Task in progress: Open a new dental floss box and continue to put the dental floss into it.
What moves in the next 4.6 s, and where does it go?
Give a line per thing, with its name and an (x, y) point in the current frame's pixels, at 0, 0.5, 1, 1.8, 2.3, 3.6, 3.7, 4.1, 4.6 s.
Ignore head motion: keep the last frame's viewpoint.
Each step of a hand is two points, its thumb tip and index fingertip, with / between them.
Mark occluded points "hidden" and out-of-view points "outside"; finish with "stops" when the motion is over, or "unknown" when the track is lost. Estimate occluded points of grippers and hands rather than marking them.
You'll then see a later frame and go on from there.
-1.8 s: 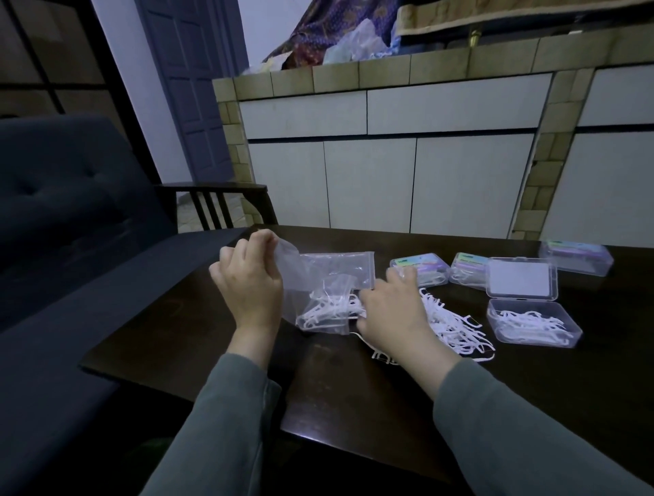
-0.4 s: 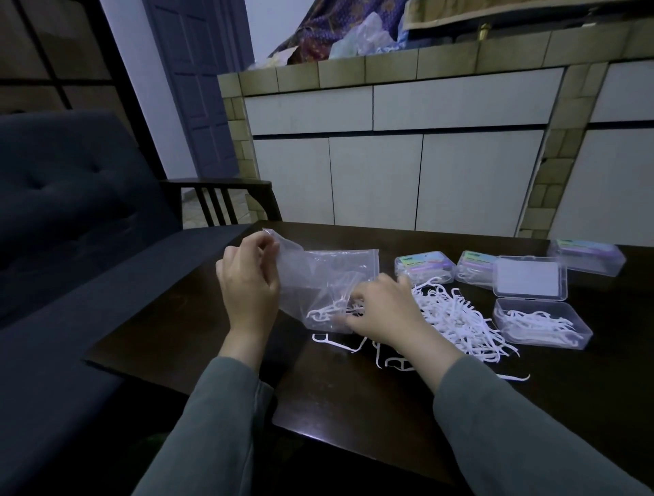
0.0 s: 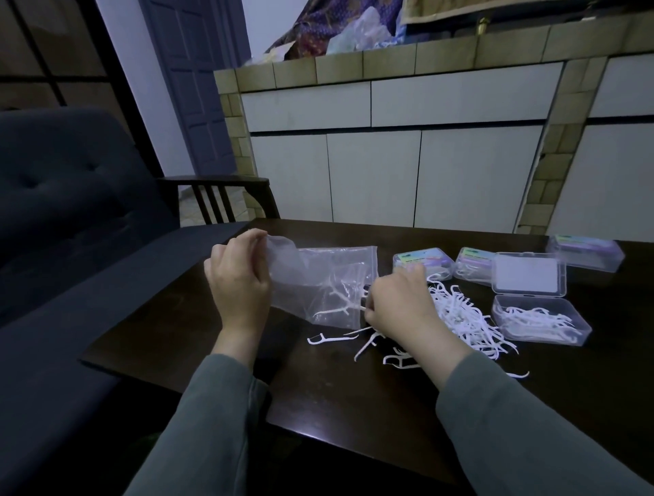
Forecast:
clear plastic zip bag: (310, 287) (307, 288) (306, 286) (316, 266) (302, 276) (259, 308) stops
left hand: (258, 248)/(260, 234) (253, 253)/(258, 236) (245, 256)/(249, 238) (257, 244)/(265, 250) (242, 251)/(229, 242) (377, 271)/(383, 261) (406, 289)/(430, 275) (443, 318)/(442, 291) (440, 314)/(437, 296)
right hand: (363, 296)/(371, 296) (330, 307)/(347, 309) (386, 282)/(387, 276) (361, 243)/(357, 243) (352, 253)/(349, 249) (404, 272)/(415, 277) (442, 288)/(458, 293) (446, 316)/(465, 305) (449, 312)/(465, 302)

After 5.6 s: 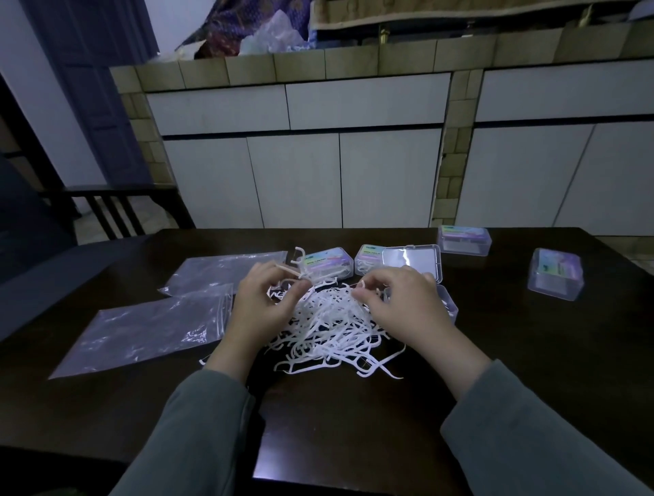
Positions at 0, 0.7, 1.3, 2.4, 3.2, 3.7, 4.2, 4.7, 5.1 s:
clear floss box with open hinged lid: (437, 289) (437, 289) (437, 289) (418, 297) (418, 297) (423, 298) (445, 296) (432, 297) (433, 296)
small bunch of white floss picks: (301, 266) (295, 257) (391, 223) (411, 295) hidden hidden hidden hidden hidden
white floss pick: (356, 287) (361, 277) (412, 279) hidden hidden hidden hidden hidden hidden
left hand: (308, 282)/(306, 282) (306, 270)/(305, 282) (390, 232)/(389, 237) (409, 300)/(404, 297) (393, 295)/(389, 295) (411, 292)/(410, 291) (440, 296)/(438, 292) (423, 285)/(427, 287) (406, 308)/(407, 296)
right hand: (352, 279)/(357, 283) (357, 265)/(356, 262) (408, 265)/(406, 267) (421, 321)/(422, 271) stops

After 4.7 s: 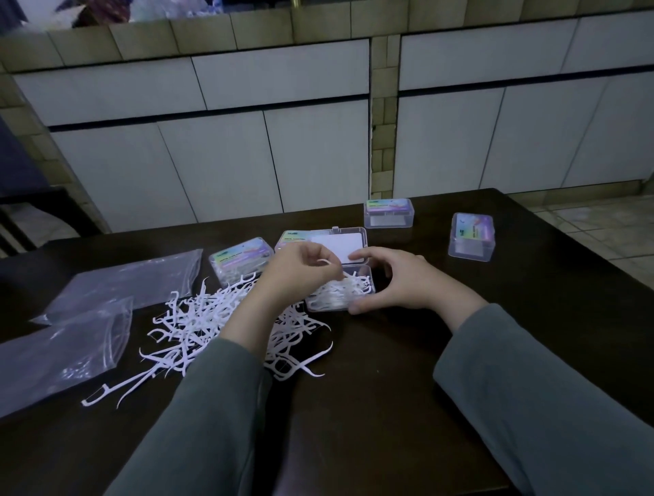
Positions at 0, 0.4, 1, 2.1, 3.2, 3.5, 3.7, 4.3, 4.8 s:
clear floss box with open hinged lid: (343, 282) (342, 282) (347, 290) (326, 281) stops
small bunch of white floss picks: hidden hidden hidden hidden hidden hidden hidden (199, 298) (225, 250)
left hand: (342, 268)/(345, 270) (324, 296)/(325, 282) (362, 278)/(363, 275) (160, 327)/(173, 324) (213, 336)/(213, 308) (218, 334)/(214, 316) (213, 325)/(214, 307) (190, 310)/(188, 310) (201, 266)/(204, 271)
right hand: (345, 303)/(347, 252) (346, 303)/(349, 251) (346, 304)/(348, 252) (214, 315)/(223, 289) (237, 330)/(255, 302) (244, 303)/(248, 296) (245, 296)/(248, 295) (254, 268)/(252, 271) (312, 232)/(310, 228)

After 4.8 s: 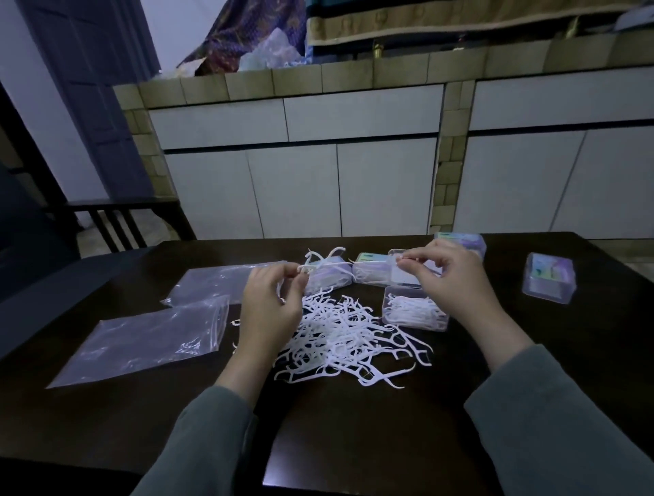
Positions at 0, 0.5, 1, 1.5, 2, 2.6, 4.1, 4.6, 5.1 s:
small bunch of white floss picks: (325, 263) (403, 240) (395, 256) (415, 302) hidden hidden hidden hidden hidden
white floss pick: hidden hidden hidden hidden hidden hidden hidden (392, 340) (400, 318)
left hand: (304, 273)/(307, 278) (380, 246)/(379, 252) (375, 260)/(374, 261) (412, 289)/(416, 279) (399, 290)/(401, 286) (407, 302)/(413, 297) (371, 348)/(377, 325) (373, 331)/(375, 322) (359, 305)/(362, 301)
right hand: (397, 256)/(396, 252) (439, 278)/(437, 270) (396, 295)/(408, 279) (426, 321)/(431, 278) (422, 320)/(429, 279) (423, 320)/(428, 279) (382, 351)/(398, 336) (397, 338)/(400, 334) (406, 310)/(407, 309)

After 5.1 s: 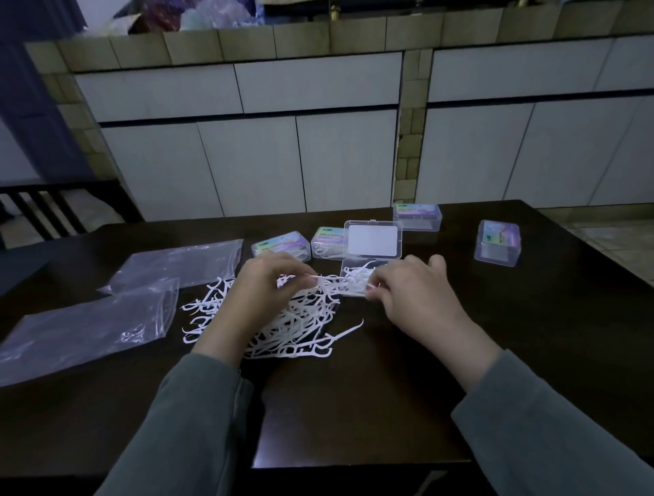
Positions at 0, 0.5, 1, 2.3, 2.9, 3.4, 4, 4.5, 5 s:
clear floss box with open hinged lid: (366, 266) (366, 266) (366, 266) (375, 270) (375, 269) (386, 266) (376, 270) stops
white floss pick: (358, 289) (368, 256) (376, 262) hidden hidden hidden hidden hidden hidden
white floss pick: (325, 277) (325, 238) (359, 219) (380, 235) (374, 265) hidden hidden hidden hidden
left hand: (316, 280)/(319, 276) (308, 245)/(310, 241) (344, 226)/(347, 223) (371, 239)/(372, 239) (362, 276)/(369, 271) (396, 271)/(397, 268) (358, 269)/(359, 267) (366, 274)/(365, 273) (350, 258)/(354, 255)
right hand: (363, 282)/(364, 280) (381, 245)/(381, 244) (381, 257)/(383, 249) (382, 292)/(383, 253) (382, 293)/(384, 252) (383, 293)/(380, 254) (382, 293)/(382, 252) stops

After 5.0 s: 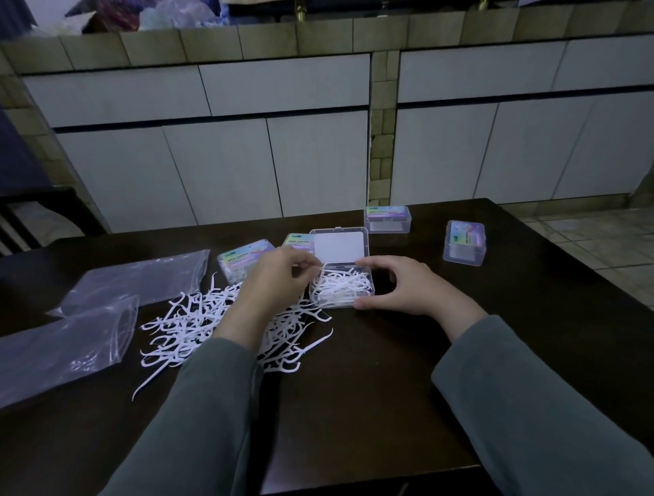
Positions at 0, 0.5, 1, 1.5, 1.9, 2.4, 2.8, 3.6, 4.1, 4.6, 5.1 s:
clear floss box with open hinged lid: (341, 280) (324, 275) (324, 275) (324, 275) (324, 275) (324, 275) (324, 275) (336, 273) (351, 276) (354, 276) (342, 237)
white floss pick: hidden hidden hidden hidden (262, 279) (282, 236) (327, 229) (343, 270) hidden hidden hidden
white floss pick: hidden hidden hidden hidden (285, 279) (335, 228) (338, 269) hidden hidden hidden hidden
left hand: (319, 265)/(323, 262) (278, 342)/(271, 299) (249, 329)/(255, 322) (239, 297)/(239, 294) (248, 298)/(252, 287) (274, 255)/(277, 245) (318, 240)/(321, 232) (329, 261)/(335, 255) (362, 261)/(360, 254) (365, 267)/(359, 267) (381, 273)/(387, 264)
right hand: (352, 299)/(354, 256) (277, 361)/(285, 293) (271, 322)/(271, 312) (278, 301)/(282, 296) (289, 286)/(291, 290) (342, 242)/(343, 247) (343, 263)/(347, 258) (345, 296)/(352, 247) (349, 306)/(350, 266) stops

